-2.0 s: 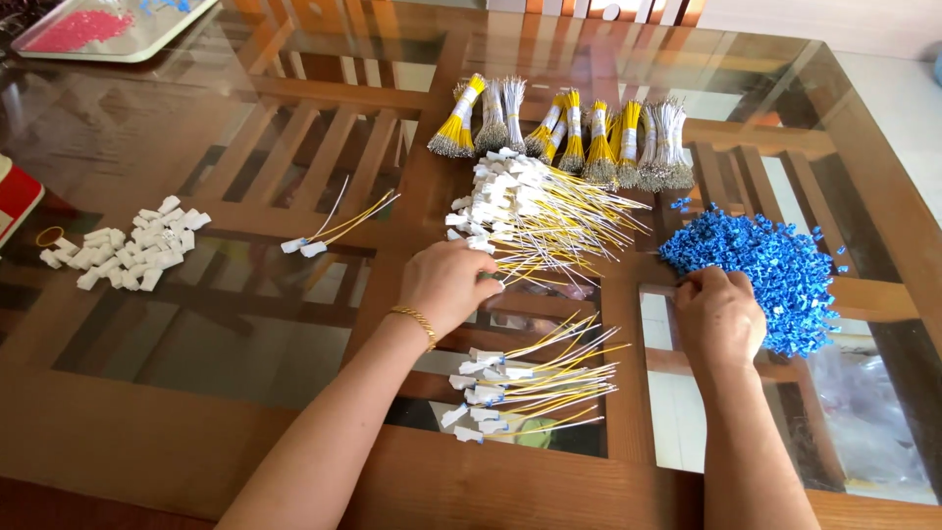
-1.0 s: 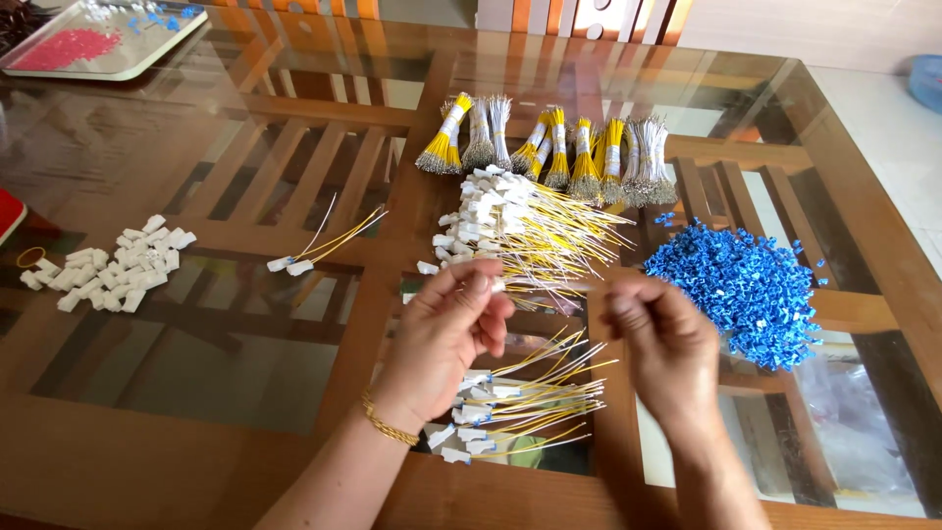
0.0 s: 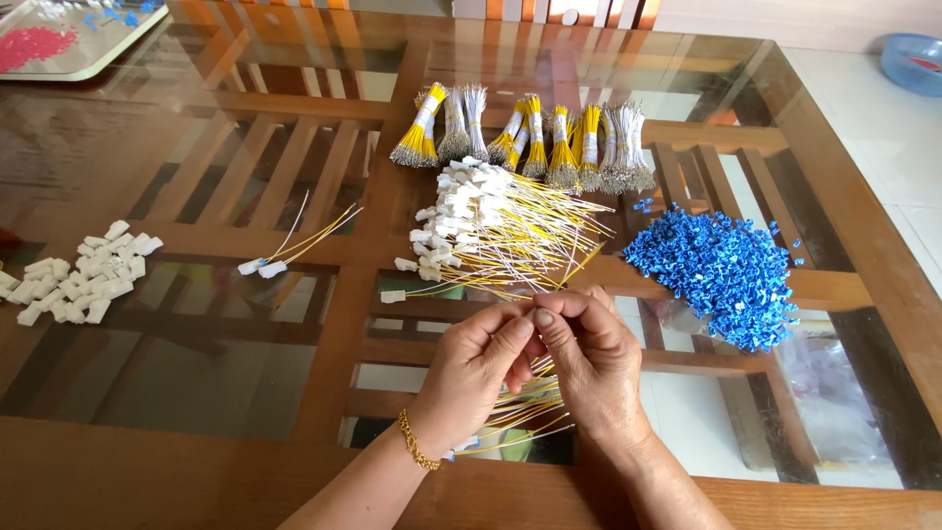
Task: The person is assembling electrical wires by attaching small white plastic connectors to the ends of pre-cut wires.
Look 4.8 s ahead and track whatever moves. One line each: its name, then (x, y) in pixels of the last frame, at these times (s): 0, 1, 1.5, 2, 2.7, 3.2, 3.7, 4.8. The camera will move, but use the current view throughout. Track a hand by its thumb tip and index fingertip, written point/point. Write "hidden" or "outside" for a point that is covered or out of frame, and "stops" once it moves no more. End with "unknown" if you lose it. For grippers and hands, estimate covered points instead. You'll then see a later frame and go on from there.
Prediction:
white connector with yellow and white wires: (545, 287) (540, 293) (534, 294) (514, 294) (500, 349) (500, 349) hidden hidden
white connector with yellow and white wires: (439, 287) (439, 287) (439, 287) (439, 287) (437, 286) (472, 272) (575, 270) (548, 289)
left hand: (529, 326)/(542, 329) (521, 331)/(537, 307) (521, 330)/(533, 301) (491, 314)/(513, 298) (403, 307)/(399, 283) (432, 294)/(448, 278) (510, 297)/(535, 294) (527, 322)/(532, 293)
right hand: (538, 320)/(535, 308) (540, 321)/(533, 305) (536, 321)/(528, 300) (508, 326)/(496, 300) (643, 271)/(656, 277) (614, 268)/(608, 254) (557, 316)/(559, 306) (548, 305)/(541, 294)

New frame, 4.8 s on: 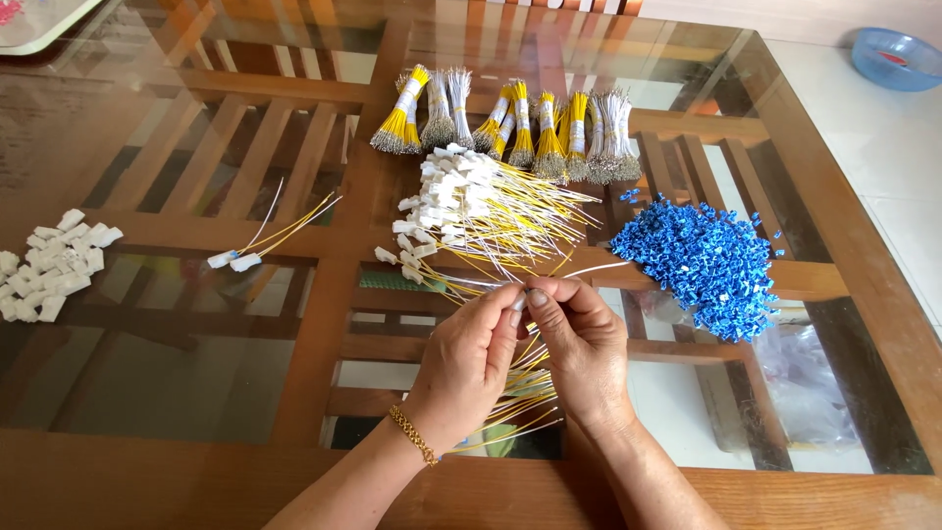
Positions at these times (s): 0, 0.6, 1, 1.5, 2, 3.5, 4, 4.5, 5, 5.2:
white connector with yellow and white wires: (536, 284) (524, 288) (506, 333) (489, 347) (489, 347) hidden hidden hidden hidden hidden
white connector with yellow and white wires: hidden hidden (457, 285) (485, 311) (506, 256) (512, 288) (507, 289) (504, 290) (507, 350) (500, 351)
left hand: (515, 318)/(520, 289) (484, 293)/(510, 282) (463, 332)/(463, 351) (447, 328)/(434, 311) (462, 295)/(457, 277) (506, 324)/(507, 295) (502, 320)/(503, 295) (500, 314)/(499, 292) (468, 365)/(477, 360) (420, 285)/(423, 274)
right hand: (536, 300)/(528, 289) (494, 327)/(497, 275) (647, 263)/(641, 250) (625, 266)/(629, 264) (611, 256)/(620, 252) (517, 305)/(515, 294) (505, 311)/(501, 295) (502, 326)/(494, 296) (639, 264)/(641, 258) (622, 256)/(632, 256)

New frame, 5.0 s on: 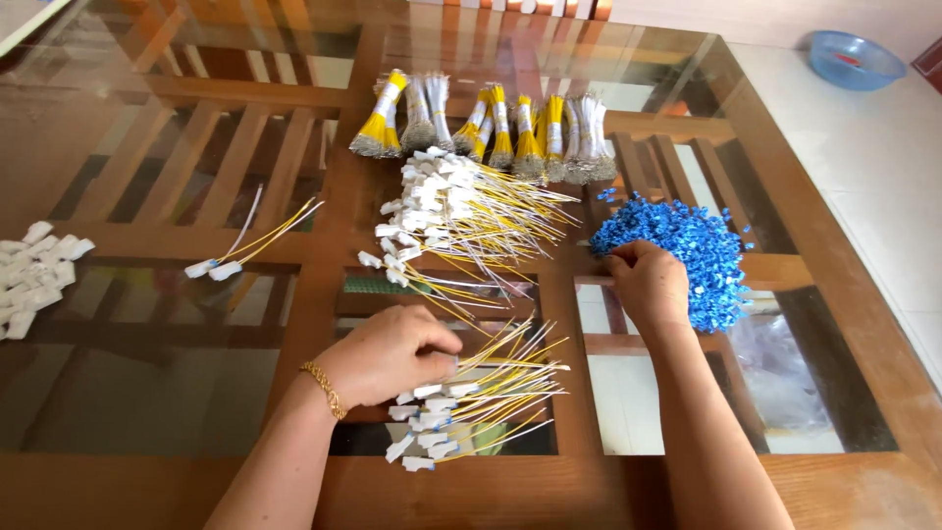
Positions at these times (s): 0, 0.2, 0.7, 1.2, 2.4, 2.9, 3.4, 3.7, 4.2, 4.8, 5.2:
white connector with yellow and white wires: hidden (442, 282) (447, 270) (463, 261) (490, 259) (488, 273) (480, 279) (475, 282) (484, 300) (477, 347) (477, 347)
small blue plastic clip: hidden hidden hidden hidden (486, 276) (487, 287) (481, 292) (473, 300) (461, 310) hidden hidden
left hand: (450, 370)/(459, 365) (400, 292)/(403, 281) (413, 268)/(403, 258) (420, 249)/(417, 238) (463, 287)/(467, 259) (479, 307)/(480, 281) (478, 315)/(478, 292) (470, 312)/(474, 289) (453, 317)/(460, 300) (389, 287)/(405, 271) (386, 280)/(382, 269)
right hand: (613, 265)/(614, 259) (596, 258)/(606, 256) (591, 256)/(602, 260) (610, 265)/(597, 253) (485, 289)/(494, 276) (485, 297)/(492, 285) (480, 304)/(482, 290) (475, 311)/(476, 293) (557, 275)/(548, 258) (576, 240)/(581, 234) (593, 236)/(599, 241)

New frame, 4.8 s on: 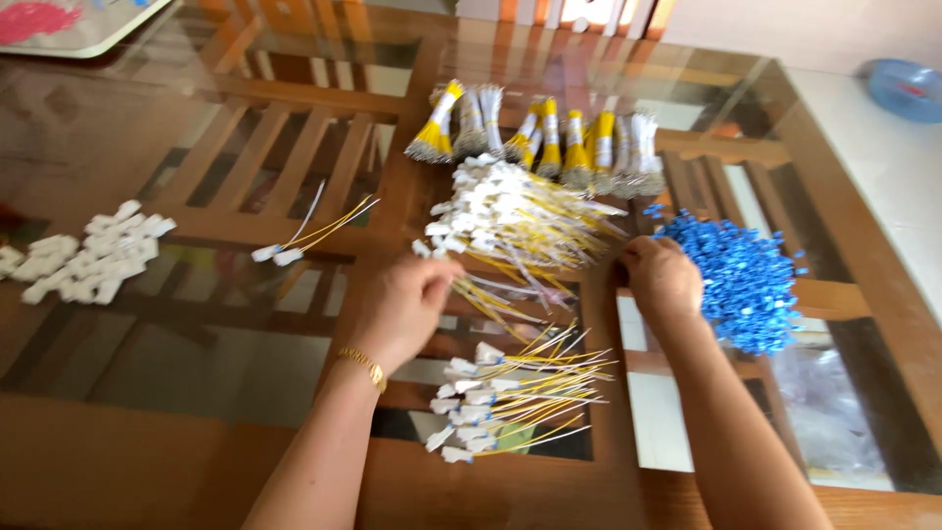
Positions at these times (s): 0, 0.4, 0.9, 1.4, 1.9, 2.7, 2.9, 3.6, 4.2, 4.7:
white connector with yellow and white wires: (489, 287) (474, 295) (502, 278) (553, 268) (553, 290) (545, 296) (545, 295) (512, 331) (514, 319) (503, 336)
white connector with yellow and white wires: hidden hidden hidden hidden hidden hidden hidden hidden (468, 270) (418, 276)
small blue plastic clip: hidden hidden (597, 277) (580, 290) (562, 302) (549, 306) hidden hidden hidden hidden
left hand: (444, 291)/(460, 277) (437, 285)/(435, 275) (460, 271)/(463, 266) (510, 272)/(524, 264) (550, 318)/(551, 297) (546, 323)/(552, 304) (540, 322)/(546, 308) (458, 347)/(474, 341) (419, 275)/(422, 270) (351, 288)/(360, 274)
right hand: (623, 259)/(628, 254) (642, 257)/(648, 262) (615, 266)/(593, 266) (586, 288)/(569, 270) (573, 298)/(561, 296) (554, 308)/(545, 303) (548, 319)/(543, 299) (621, 301)/(631, 292) (617, 285)/(612, 268) (484, 341)/(494, 341)

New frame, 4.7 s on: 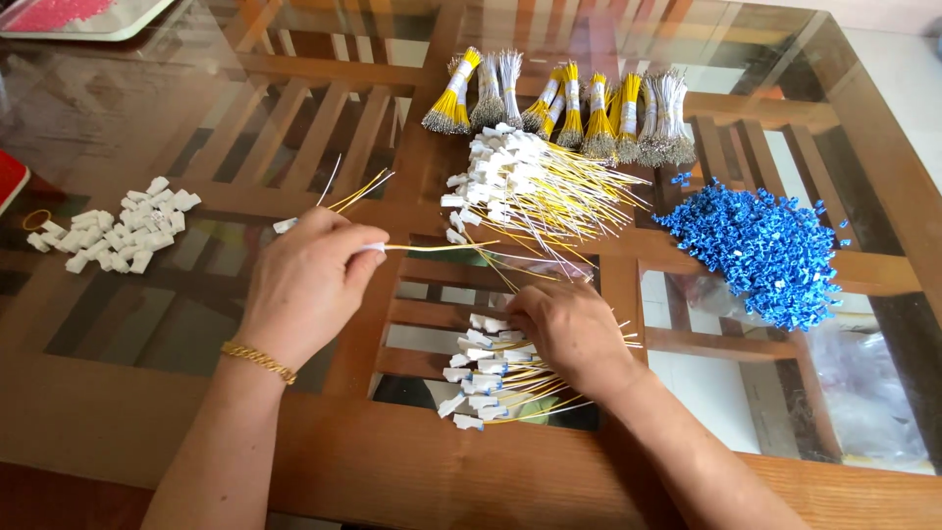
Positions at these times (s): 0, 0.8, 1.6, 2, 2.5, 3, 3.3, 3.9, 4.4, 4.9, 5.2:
white connector with yellow and white wires: (439, 247) (587, 269) (587, 273) (585, 274) (578, 271) (553, 314) (553, 316) (553, 316) hidden hidden hidden
white connector with yellow and white wires: hidden hidden hidden hidden (504, 257) (504, 257) (510, 261) (515, 254) (577, 261) (578, 268) (574, 270)
small blue plastic clip: hidden hidden hidden hidden hidden hidden hidden (598, 263) (567, 279) (568, 283) (552, 291)
left hand: (375, 261)/(383, 247) (572, 300)/(570, 279) (568, 303)/(569, 281) (569, 305)/(570, 283) (562, 295)/(560, 282) (513, 318)/(521, 322) (460, 262)/(475, 255) (476, 271)/(486, 249) (567, 303)/(571, 280) (569, 297)/(572, 272) (561, 292)/(564, 275)
right hand: (507, 316)/(518, 316) (574, 288)/(572, 279) (579, 298)/(582, 281) (574, 295)/(576, 281) (565, 309)/(562, 275) (690, 264)/(686, 250) (698, 256)/(695, 251) (601, 270)/(602, 257) (568, 291)/(567, 281) (574, 287)/(568, 277) (563, 296)/(562, 272)

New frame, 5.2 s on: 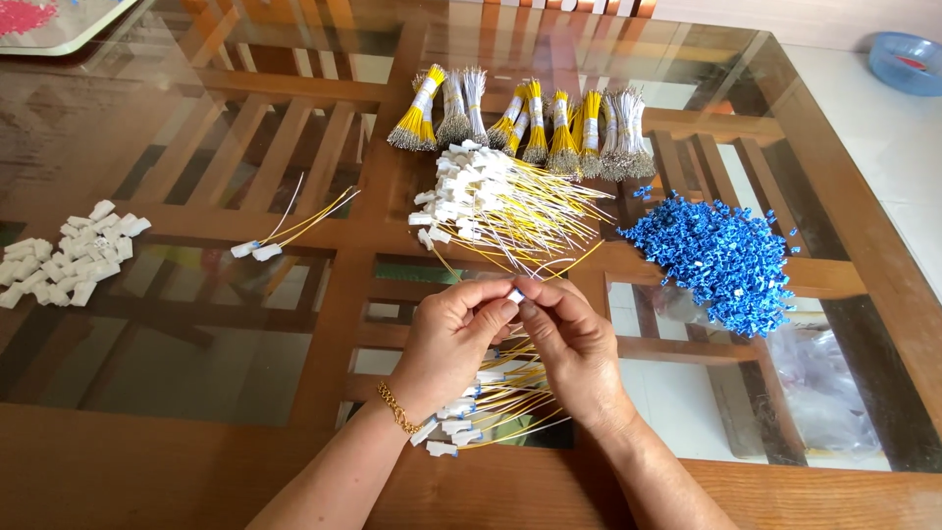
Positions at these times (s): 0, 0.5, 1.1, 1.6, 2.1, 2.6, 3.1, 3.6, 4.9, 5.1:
white connector with yellow and white wires: (527, 283) (515, 308) (509, 322) (509, 322) hidden hidden hidden hidden hidden hidden
white connector with yellow and white wires: hidden (465, 256) (471, 258) (453, 260) (518, 271) (550, 275) (534, 284) (513, 314) (522, 325) hidden
white connector with yellow and white wires: hidden hidden hidden hidden hidden hidden hidden hidden (524, 276) (558, 269)
small blue plastic clip: (508, 303) (487, 316) hidden hidden hidden hidden hidden hidden hidden hidden
left hand: (516, 304)/(519, 287) (478, 315)/(491, 309) (418, 254)/(433, 244) (405, 270)/(409, 257) (496, 303)/(509, 270) (528, 311)/(537, 281) (519, 307)/(526, 285) (458, 315)/(475, 317) (484, 304)/(502, 277) (507, 307)/(520, 271)
right hand: (518, 309)/(516, 284) (610, 256)/(570, 265) (618, 232)/(624, 231) (547, 272)/(556, 258) (523, 303)/(525, 292) (535, 299)/(536, 286) (516, 316)/(516, 284) (654, 285)/(676, 289) (657, 286)/(659, 278) (653, 280)/(658, 278)

